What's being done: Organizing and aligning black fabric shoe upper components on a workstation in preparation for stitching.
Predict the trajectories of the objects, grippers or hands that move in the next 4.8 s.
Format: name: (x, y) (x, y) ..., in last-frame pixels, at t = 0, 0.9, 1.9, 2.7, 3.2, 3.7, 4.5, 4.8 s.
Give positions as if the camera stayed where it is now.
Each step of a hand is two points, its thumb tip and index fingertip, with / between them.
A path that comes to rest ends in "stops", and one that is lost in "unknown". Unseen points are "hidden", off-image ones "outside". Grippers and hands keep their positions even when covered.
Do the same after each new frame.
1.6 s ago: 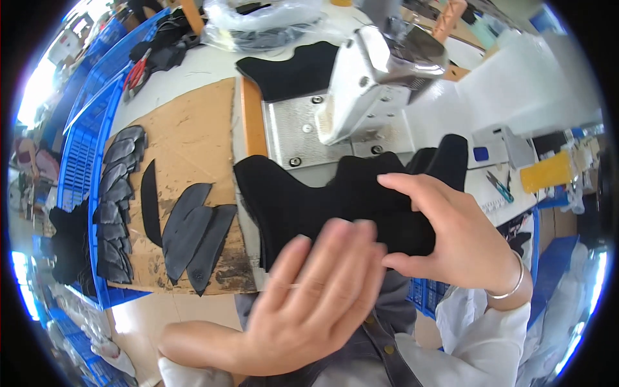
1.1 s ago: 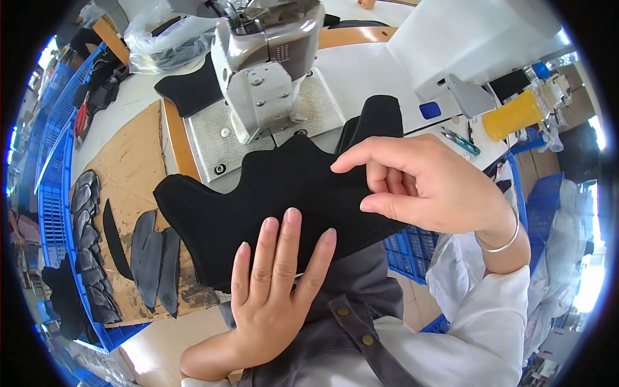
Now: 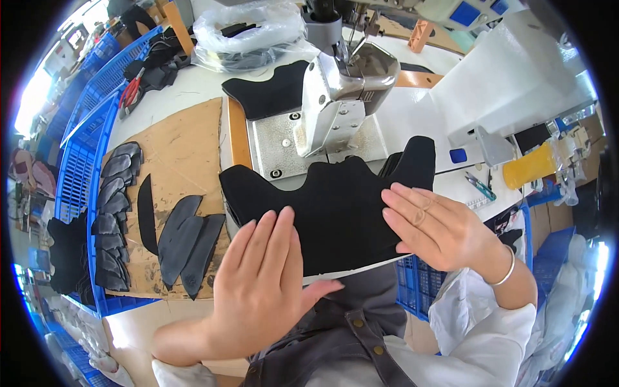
black fabric shoe upper: (336, 215) (303, 86) (271, 103) stops
crescent-shaped black reinforcement piece: (146, 215) (146, 215) (156, 219) (127, 200) (137, 210) (342, 226) (360, 238) (361, 239)
left hand: (326, 286)/(290, 231) (293, 120)/(290, 88) (164, 198)/(147, 189) (114, 192)/(113, 181) (171, 223)/(140, 166) (320, 251)/(304, 229) (335, 262)/(305, 243) (334, 264)/(306, 245)
right hand: (396, 241)/(394, 209) (391, 226)/(380, 187) (220, 215)/(219, 208) (220, 233)/(218, 219) (173, 205)/(100, 144) (412, 210)/(421, 173) (389, 243)/(413, 212) (388, 246)/(412, 211)

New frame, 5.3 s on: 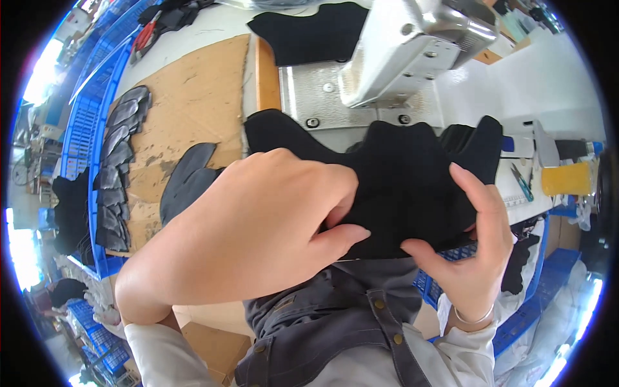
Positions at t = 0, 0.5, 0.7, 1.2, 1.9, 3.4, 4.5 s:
crescent-shaped black reinforcement piece: (397, 223) (399, 223) (414, 219) (408, 210) (382, 221) hidden hidden
crescent-shaped black reinforcement piece: (193, 191) (193, 191) (193, 191) (193, 191) (193, 191) (193, 191) (185, 229)
left hand: (346, 232)/(312, 221) (345, 232)/(319, 217) (365, 250)/(365, 199) (377, 251)/(417, 218) (349, 260)/(342, 211) (213, 151)/(207, 141) (222, 186)/(208, 179)
right hand: (411, 245)/(454, 171) (415, 240)/(461, 170) (416, 238)/(462, 173) (463, 210)/(474, 183) (452, 227)/(451, 190) (416, 230)/(387, 209) (231, 173)/(235, 164)

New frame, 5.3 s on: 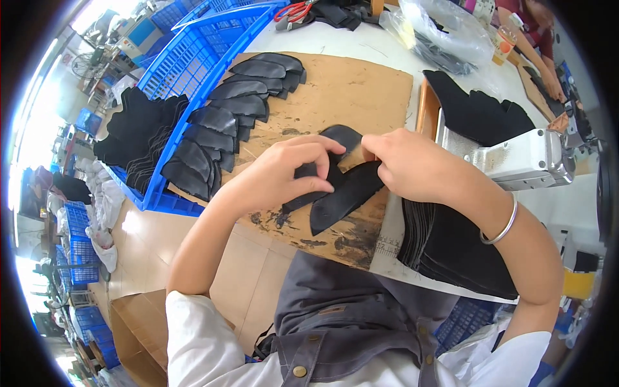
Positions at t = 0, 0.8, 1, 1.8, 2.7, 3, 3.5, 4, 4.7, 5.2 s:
crescent-shaped black reinforcement piece: (311, 186) (299, 180) (305, 182) (161, 228) (470, 259) (490, 266) (485, 266) (483, 266) (476, 265) (475, 263)
crescent-shaped black reinforcement piece: (337, 137) (327, 146) stops
left hand: (326, 190)/(314, 177) (280, 166)/(265, 156) (319, 164)/(305, 155) (133, 232)/(130, 223) (390, 311)/(459, 212) (469, 272)/(468, 245) (470, 272)/(464, 246) (467, 272)/(463, 246) (455, 264)/(449, 238) (459, 253)/(448, 234)
right hand: (385, 164)/(376, 157) (364, 150)/(361, 137) (371, 137)/(361, 134) (369, 156)/(356, 131) (486, 264)/(481, 249) (498, 280)/(502, 268) (488, 282)/(500, 260) (485, 284)/(498, 262) (475, 286)/(498, 260) (481, 284)/(504, 259)

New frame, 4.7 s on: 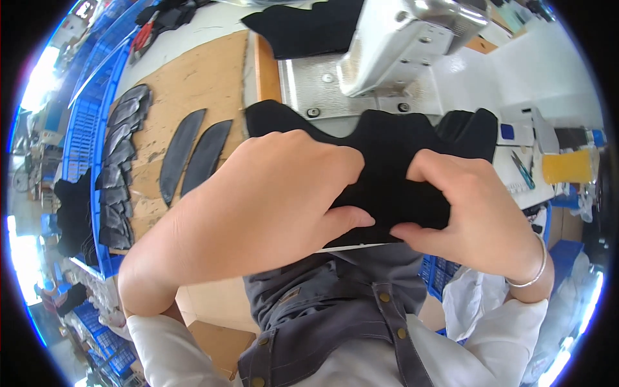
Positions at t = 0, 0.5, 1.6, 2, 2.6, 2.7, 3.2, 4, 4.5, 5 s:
black fabric shoe upper: (389, 163) (389, 163) (389, 163) (389, 163) (389, 163) (389, 163) (389, 163) outside (315, 25) (315, 25)
crescent-shaped black reinforcement piece: (387, 208) (386, 207) (396, 197) (396, 200) (399, 202) (420, 208) (420, 208) hidden hidden hidden
crescent-shaped black reinforcement piece: (179, 155) (179, 155) (179, 155) (179, 155) (179, 155) (179, 155) (179, 155) (179, 158) (178, 160) (30, 203)
left hand: (353, 219)/(320, 192) (350, 203)/(319, 187) (376, 259)/(385, 221) (361, 251)/(384, 226) (379, 255)/(392, 213) (395, 263)/(397, 195) (365, 256)/(362, 185) (256, 19)/(250, 0) (206, 107)/(192, 109) (92, 146)/(62, 138)
right hand: (407, 231)/(425, 188) (415, 226)/(436, 182) (454, 201)/(468, 205) (453, 206)/(468, 208) (454, 211)/(468, 204) (454, 214)/(470, 206) (440, 238)/(442, 169) (482, 188)/(480, 159) (463, 186)/(452, 161) (376, 73)/(326, 48)

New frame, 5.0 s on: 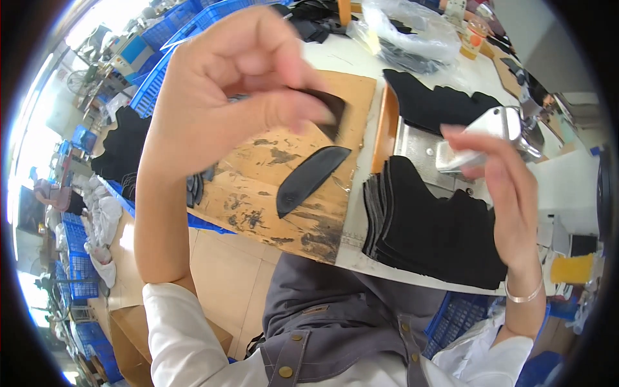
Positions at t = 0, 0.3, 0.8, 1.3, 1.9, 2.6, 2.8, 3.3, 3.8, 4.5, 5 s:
black fabric shoe upper: (445, 234) (445, 234) (445, 234) (445, 234) (445, 234) (445, 234) (445, 234) (445, 234) (445, 234) (445, 234) (403, 127)
crescent-shaped black reinforcement piece: (324, 108) (491, 232) (464, 248) (466, 248) (465, 250) (441, 248) (443, 248) (457, 246) (455, 248) (448, 259) hidden
left hand: (312, 109)/(288, 80) (494, 241)/(466, 175) (444, 257)/(454, 232) (444, 262)/(442, 234) (437, 259)/(437, 229) (424, 240)/(408, 223) (422, 243)/(410, 225) (421, 291)/(450, 267) (417, 281)/(444, 270) (434, 299)/(440, 229) (341, 124)/(363, 90)
right hand: (484, 170)/(458, 141) (506, 214)/(462, 209) (463, 267)/(468, 239) (463, 263)/(467, 236) (460, 269)/(467, 238) (459, 272)/(469, 237) (461, 272)/(470, 239) (486, 259)/(493, 260) (482, 262)/(492, 266) (460, 286)/(474, 236) (479, 264)/(479, 228)

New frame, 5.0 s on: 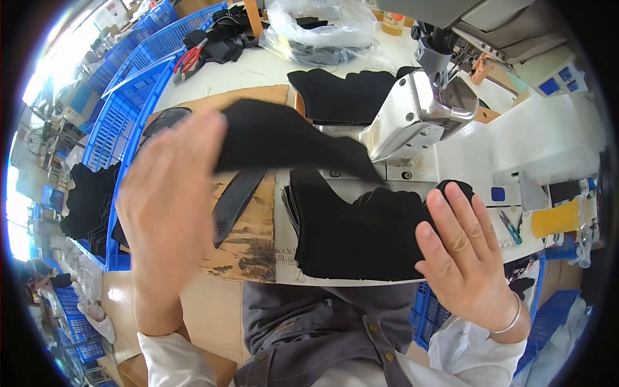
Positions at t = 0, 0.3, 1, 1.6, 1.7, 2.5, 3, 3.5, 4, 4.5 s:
black fabric shoe upper: (280, 140) (353, 55) (342, 97) stops
crescent-shaped black reinforcement piece: (235, 201) (231, 204) (221, 212) (379, 260) (383, 252) (390, 257) (395, 261) (393, 259) (376, 260) (377, 262)
left hand: (214, 160)/(226, 116) (326, 86)/(328, 69) (254, 176)/(243, 164) (364, 285)/(367, 214) (361, 256)/(383, 202) (376, 270)/(357, 244) (376, 276)/(360, 248) (368, 273)/(349, 251) (353, 259)/(330, 247) (347, 263)/(324, 252)
right hand: (429, 259)/(411, 226) (418, 264)/(400, 226) (426, 271)/(418, 238) (408, 260)/(379, 232) (406, 272)/(395, 247) (401, 278)/(409, 248) (404, 282)/(412, 253) (394, 280)/(408, 248) (398, 282)/(412, 249) (399, 286)/(414, 252)

